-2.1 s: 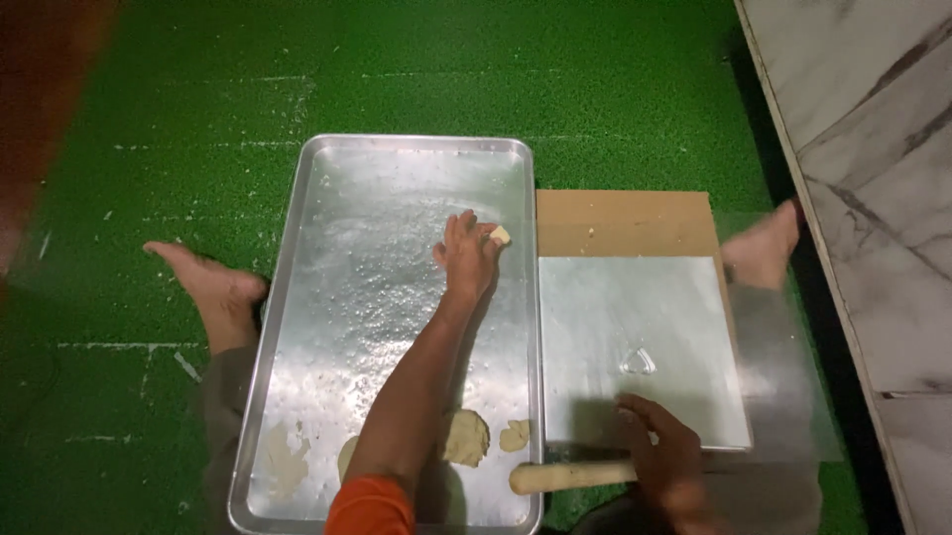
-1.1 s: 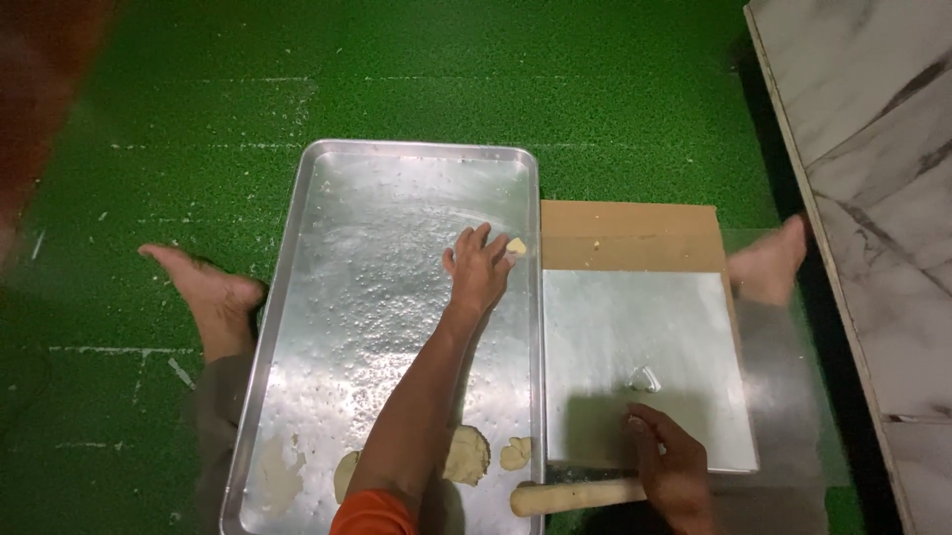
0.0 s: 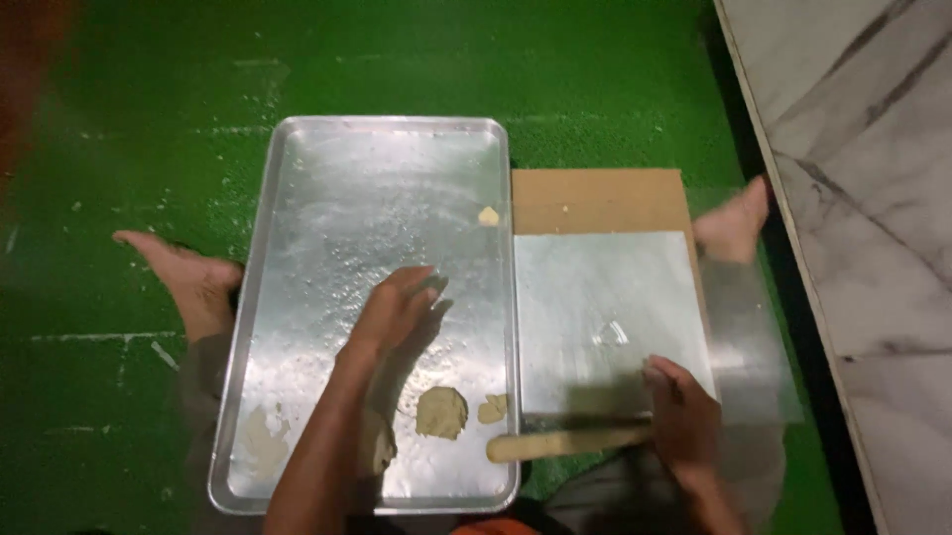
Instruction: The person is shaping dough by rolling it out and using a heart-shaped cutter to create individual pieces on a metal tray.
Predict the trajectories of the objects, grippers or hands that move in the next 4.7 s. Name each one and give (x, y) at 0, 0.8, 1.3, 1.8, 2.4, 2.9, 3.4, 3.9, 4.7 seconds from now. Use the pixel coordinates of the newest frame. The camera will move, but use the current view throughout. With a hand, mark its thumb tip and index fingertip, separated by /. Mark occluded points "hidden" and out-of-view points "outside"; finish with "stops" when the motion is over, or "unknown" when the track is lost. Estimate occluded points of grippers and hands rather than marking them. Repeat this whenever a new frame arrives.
small dough piece: (492, 409) (497, 401) (518, 455) (454, 401) (460, 410) (513, 412) (514, 407) (525, 418) (548, 395)
left hand: (430, 297)/(432, 274) (485, 408)/(493, 401) (498, 474)/(518, 449) (451, 431)/(438, 389) (442, 424)/(440, 399) (473, 449)/(470, 409) (505, 415)/(506, 391) (516, 430)/(530, 431) (539, 411)/(539, 410)
right hand: (651, 378)/(652, 366) (621, 406)/(620, 393) (536, 461)/(521, 439) (464, 426)/(458, 387) (469, 418)/(458, 411) (517, 426)/(508, 385) (513, 443)/(513, 392) (548, 423)/(543, 419) (547, 426)/(546, 387)

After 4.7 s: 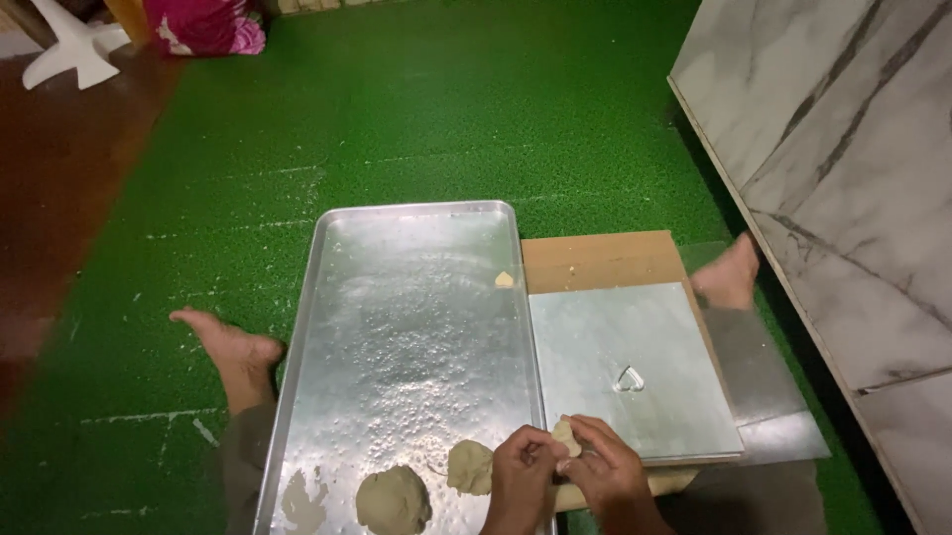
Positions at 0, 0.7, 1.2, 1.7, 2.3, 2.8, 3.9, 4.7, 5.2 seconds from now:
small dough piece: (565, 437) (564, 416) (577, 424) (583, 428) (586, 432) (578, 414) (589, 450) (580, 420) (586, 411)
heart-shaped metal cutter: (628, 380) (628, 380) (628, 380) (628, 380) (628, 380) (628, 380) (628, 380) (622, 373) (653, 362)
left hand: (559, 452)/(558, 451) (557, 425)/(550, 406) (566, 424)/(567, 415) (569, 421)/(582, 420) (585, 460)/(566, 397) (572, 427)/(570, 408) (594, 458)/(591, 451) (580, 418)/(579, 397) (576, 414)/(574, 398)
right hand: (567, 467)/(562, 430) (570, 445)/(564, 408) (593, 427)/(581, 412) (601, 440)/(585, 420) (596, 436)/(582, 439) (596, 436)/(589, 412) (606, 456)/(590, 453) (621, 385)/(623, 383) (582, 435)/(595, 398)

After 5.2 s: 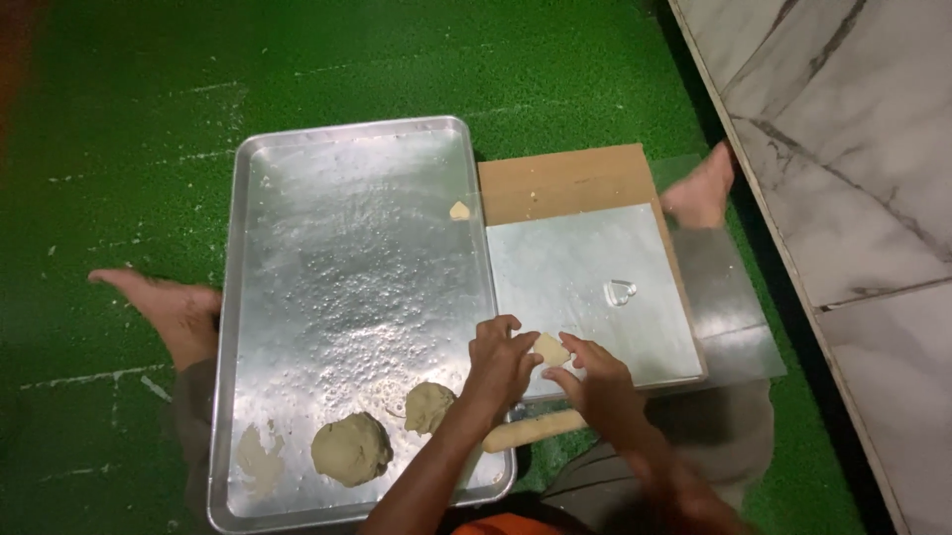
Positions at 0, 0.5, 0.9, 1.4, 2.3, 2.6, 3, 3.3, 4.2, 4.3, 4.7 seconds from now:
wooden rolling pin: (570, 421) (570, 421) (570, 421) (570, 421) (570, 421) (570, 421) (570, 421) (572, 429) (574, 377) (577, 369) (578, 355)
left hand: (540, 354)/(538, 339) (542, 357)/(549, 353) (541, 352)/(550, 349) (536, 353)/(542, 343) (523, 348)/(525, 331) (538, 357)/(543, 349) (530, 356)/(537, 338) (527, 377)/(531, 362) (473, 372)/(486, 374) (487, 353)/(484, 369) (483, 335)/(480, 330)
right hand: (548, 374)/(560, 337) (552, 363)/(559, 335) (561, 365)/(560, 348) (559, 368)/(556, 331) (553, 362)/(547, 342) (556, 372)/(555, 344) (581, 407)/(581, 414) (580, 447)/(576, 416) (573, 393)/(571, 365) (563, 389)/(566, 359) (567, 341)/(566, 311)

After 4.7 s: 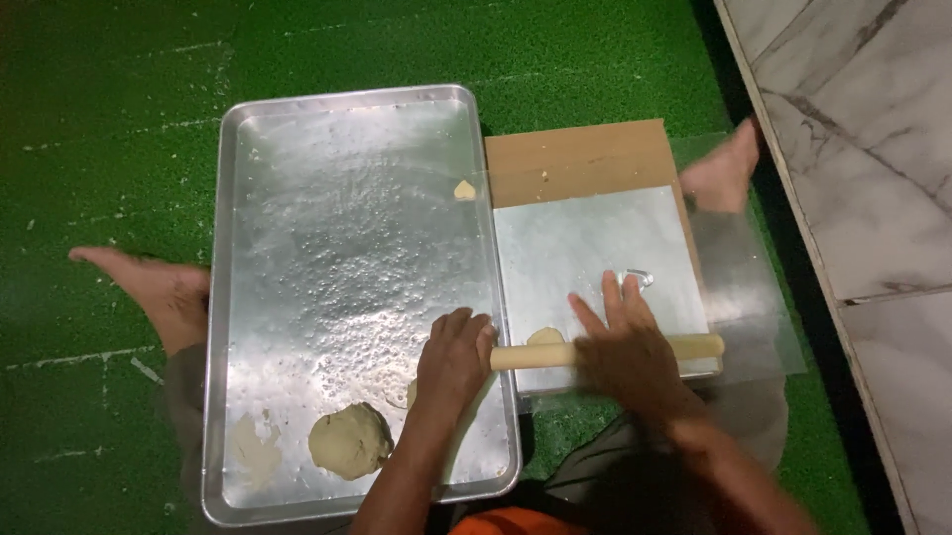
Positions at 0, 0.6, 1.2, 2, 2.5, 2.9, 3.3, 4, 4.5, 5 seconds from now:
small dough piece: (546, 340) (546, 340) (546, 340) (546, 340) (546, 340) (546, 340) (546, 340) (546, 340) (539, 365) (544, 351)
wooden rolling pin: (592, 352) (586, 318) (589, 354) (577, 322) (589, 369) (578, 328) (586, 355) (582, 331) (585, 373) (585, 353)
left hand: (491, 326)/(488, 318) (484, 268)/(467, 245) (496, 330)/(483, 303) (492, 266)/(473, 239) (510, 361)/(489, 322) (496, 265)/(475, 234) (507, 326)/(485, 290) (504, 275)/(484, 244) (513, 352)/(492, 313) (553, 369)/(534, 315)
right hand: (579, 333)/(579, 301) (583, 260)/(594, 220) (572, 327)/(592, 283) (574, 254)/(593, 213) (585, 350)/(590, 306) (581, 257)/(596, 219) (577, 320)/(595, 276) (578, 276)/(597, 233) (581, 349)/(598, 309) (576, 326)/(590, 285)

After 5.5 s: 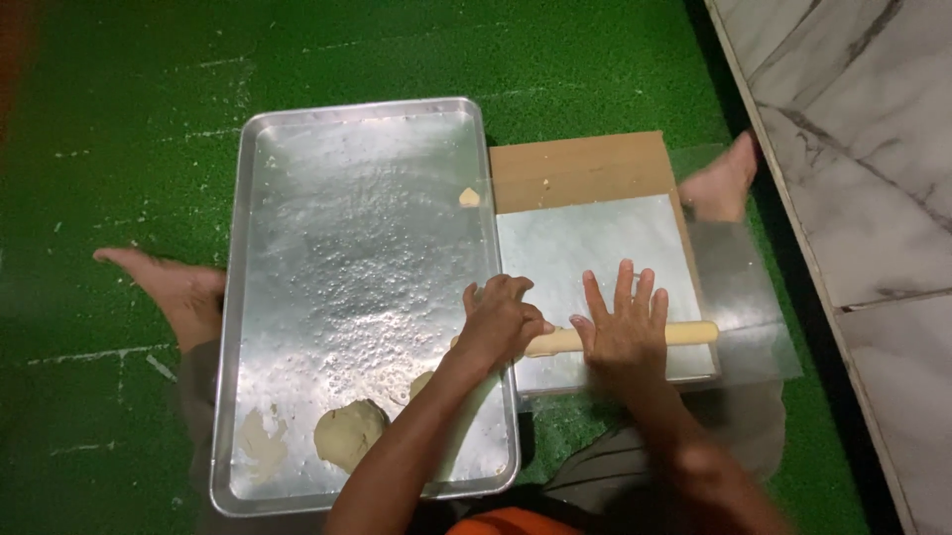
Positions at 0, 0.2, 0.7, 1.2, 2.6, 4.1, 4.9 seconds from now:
small dough piece: (546, 343) (543, 342) (540, 331) (539, 321) (536, 342) stops
wooden rolling pin: (586, 339) (585, 340) (585, 349) (572, 317) (572, 321) (578, 396) (524, 438)
left hand: (550, 328)/(542, 331) (553, 350)/(542, 335) (518, 297)/(522, 286) (511, 257)/(499, 236) (504, 277)/(490, 251) (500, 401)/(497, 377) (481, 452)/(486, 423)
right hand: (578, 311)/(590, 273) (577, 314)/(589, 277) (576, 332)/(591, 292) (570, 268)/(585, 231) (568, 267)/(587, 232) (589, 397)/(589, 376) (539, 313)/(535, 304)

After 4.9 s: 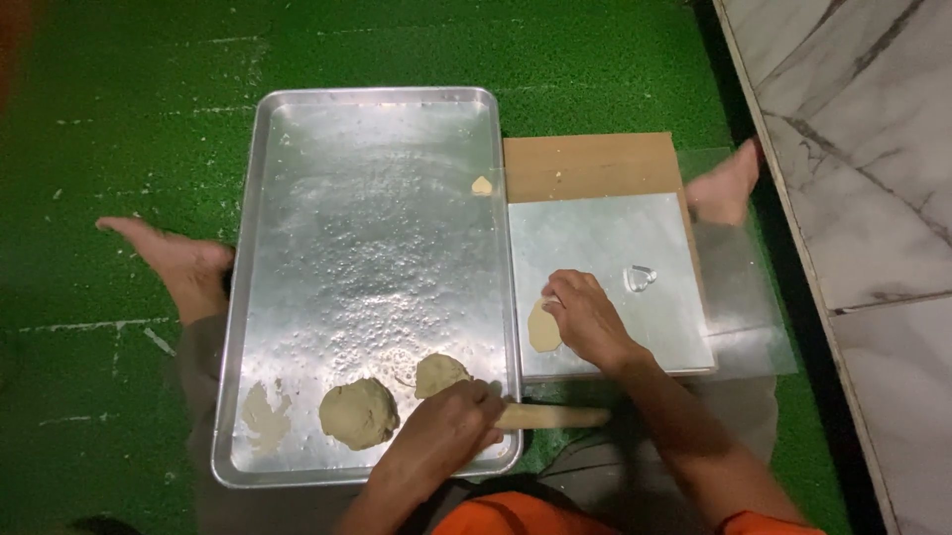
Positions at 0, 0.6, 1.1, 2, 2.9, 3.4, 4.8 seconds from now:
small dough piece: (544, 325) (550, 392) (555, 320) (561, 306) stops
wooden rolling pin: (543, 416) (552, 409) (558, 409) (586, 401) stops
heart-shaped metal cutter: (640, 278) (640, 278) (640, 278) (636, 276) (584, 320) (568, 315) (565, 308)
left hand: (493, 435)/(498, 407) (506, 431)/(513, 405) (518, 434)/(519, 403) (537, 336)/(528, 300) (576, 345)/(580, 328) (563, 332)/(562, 317) (554, 320)/(562, 300)
right hand: (550, 305)/(547, 296) (576, 399)/(576, 399) (562, 302)/(557, 300) (624, 303)/(631, 273) (586, 344)/(578, 339) (565, 332)/(572, 313) (572, 316)/(566, 304)

